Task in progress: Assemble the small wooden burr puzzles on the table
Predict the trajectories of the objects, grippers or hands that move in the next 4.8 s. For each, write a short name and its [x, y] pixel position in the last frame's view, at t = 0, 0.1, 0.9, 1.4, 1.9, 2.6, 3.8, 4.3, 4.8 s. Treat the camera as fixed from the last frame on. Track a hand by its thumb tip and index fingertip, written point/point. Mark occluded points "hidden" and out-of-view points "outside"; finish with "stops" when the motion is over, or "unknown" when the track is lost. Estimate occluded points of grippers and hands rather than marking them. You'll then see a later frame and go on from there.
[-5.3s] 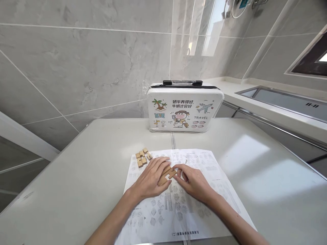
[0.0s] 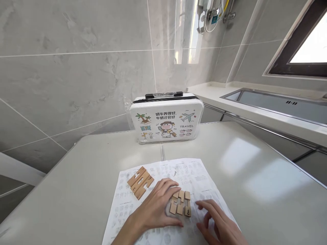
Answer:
small pale notched wooden block with a dark mark: [188, 203] [188, 203] [168, 183] stops
small pale notched wooden block: [174, 202] [172, 205] [164, 181] [164, 185] [164, 186] [166, 187] stops
left hand: [186, 231]/[185, 191] [182, 228]/[181, 193] [170, 188]/[166, 174] [172, 189]/[164, 175] [168, 187]/[165, 177] [166, 188]/[168, 179] [176, 196]/[165, 177] stops
right hand: [197, 219]/[192, 201] [194, 218]/[189, 195] [164, 190]/[172, 172] [161, 188]/[168, 175] [164, 189]/[167, 174] [164, 186]/[166, 185] [169, 182]/[170, 184] [169, 185]/[172, 185] [170, 187]/[172, 185]

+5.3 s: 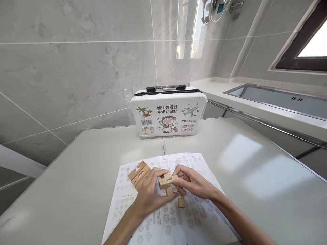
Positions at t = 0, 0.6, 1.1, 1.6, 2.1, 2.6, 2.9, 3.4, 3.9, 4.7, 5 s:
small pale notched wooden block with a dark mark: [168, 181] [177, 158] [177, 158] [176, 169] [168, 179] [168, 177] [166, 174] [154, 165] [156, 166] [158, 168] [159, 169]
small pale notched wooden block: [181, 199] [181, 199] [176, 188] [167, 177] [168, 179] [169, 181] [167, 177] [156, 169] [157, 170] [160, 171] [160, 172]
small pale notched wooden block: [168, 186] [168, 182] [167, 187] [167, 187] [167, 187] [167, 187] [167, 187] [168, 184] [174, 170] [175, 167] [175, 174]
left hand: [175, 193]/[168, 173] [176, 197]/[173, 173] [181, 200]/[179, 178] [175, 185]/[165, 168] [178, 188]/[168, 170] [178, 193]/[170, 172] [176, 188]/[166, 169] [164, 173]/[154, 161] [166, 175]/[156, 162] [169, 177]/[158, 164] [170, 178]/[160, 164]
right hand: [174, 181]/[177, 184] [182, 157]/[185, 163] [182, 158]/[185, 163] [180, 169]/[181, 169] [172, 181]/[174, 176] [171, 178]/[174, 175] [173, 172]/[172, 170] [169, 197]/[166, 173] [173, 182]/[172, 162] [175, 171]/[172, 162] [173, 172]/[171, 164]

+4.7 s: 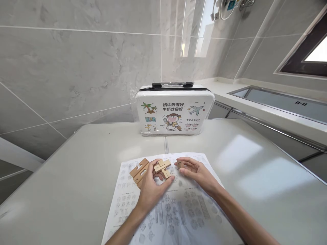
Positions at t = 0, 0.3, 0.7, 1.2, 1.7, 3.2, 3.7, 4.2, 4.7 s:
flat wooden plank with a side notch: [141, 182] [141, 182] [141, 182] [141, 182] [141, 182] [141, 182] [141, 182] [152, 185] [154, 187]
flat wooden plank with an oval slot: [142, 174] [142, 174] [142, 174] [142, 174] [142, 174] [142, 174] [142, 174] [149, 178] [152, 179]
small pale notched wooden block with a dark mark: [162, 165] [163, 166] [165, 168] [168, 170] [169, 173] hidden [199, 153] stops
small pale notched wooden block: [165, 169] [165, 170] [167, 172] [170, 175] [171, 177] hidden [199, 153] stops
small pale notched wooden block: [180, 165] [181, 172] [177, 169] [175, 172] [171, 176] hidden [199, 153] stops
left hand: [173, 175]/[162, 161] [174, 176]/[163, 162] [175, 178]/[165, 164] [178, 180]/[168, 165] [178, 182]/[171, 168] [151, 167]/[146, 158] [139, 165]/[133, 170] [147, 169]/[141, 181] [147, 168]/[144, 179]
right hand: [181, 169]/[176, 160] [178, 171]/[175, 162] [177, 170]/[180, 167] [176, 175]/[178, 171] [173, 179]/[176, 176] unknown

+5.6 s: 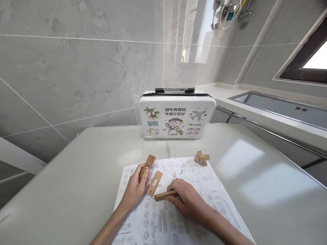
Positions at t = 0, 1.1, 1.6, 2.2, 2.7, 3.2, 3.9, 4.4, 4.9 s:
flat wooden plank with a side notch: [167, 195] [177, 173] [174, 173] [169, 183] [169, 182] [171, 180] [173, 178] [173, 182] [171, 183]
flat wooden plank with an oval slot: [155, 183] [155, 182] [156, 184] [157, 176] [158, 178] [168, 183] [161, 176] [161, 176] [163, 178]
flat wooden plank with a side notch: [147, 166] [148, 171] [147, 175] stops
left hand: [150, 169]/[151, 173] [157, 179]/[150, 183] [159, 184]/[152, 188] [157, 176]/[160, 187] [164, 187]/[162, 166] [163, 188]/[166, 169] [164, 181]/[168, 186] [162, 185]/[164, 167] [163, 187]/[165, 169]
right hand: [169, 196]/[170, 197] [183, 167]/[183, 183] [178, 172]/[180, 185] [172, 180]/[173, 192] [173, 180]/[173, 191] [174, 180]/[174, 191] [175, 178]/[173, 186] [175, 180]/[173, 191] [173, 182]/[176, 194]

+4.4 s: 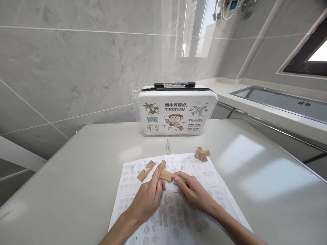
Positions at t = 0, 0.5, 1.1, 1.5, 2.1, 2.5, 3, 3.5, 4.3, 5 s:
flat wooden plank with a side notch: [172, 178] [171, 179] [170, 179] [170, 180] [166, 180] [167, 180] [176, 186] [148, 169] [144, 177] [157, 192]
flat wooden plank with an oval slot: [160, 172] [162, 174] [163, 174] [165, 175] [168, 179] [169, 178] [173, 186] [144, 168] [141, 170] [152, 184]
flat wooden plank with a side notch: [146, 170] [146, 170] [146, 170] [146, 170] [146, 170] [146, 170] [146, 170] [146, 170] [155, 169] [163, 177]
left hand: [161, 181]/[163, 163] [162, 183]/[165, 165] [163, 185]/[165, 165] [164, 186]/[167, 167] [167, 187]/[172, 169] [166, 186]/[171, 169] [166, 185]/[168, 178] [139, 162]/[146, 166] [138, 161]/[141, 171] [156, 172]/[156, 181]
right hand: [174, 176]/[172, 186] [173, 178]/[176, 189] [173, 178]/[178, 190] [172, 179]/[179, 192] [170, 181]/[177, 193] [170, 181]/[175, 194] [174, 182]/[190, 194] [168, 177]/[167, 179] [161, 165]/[163, 171] [169, 172]/[167, 173]

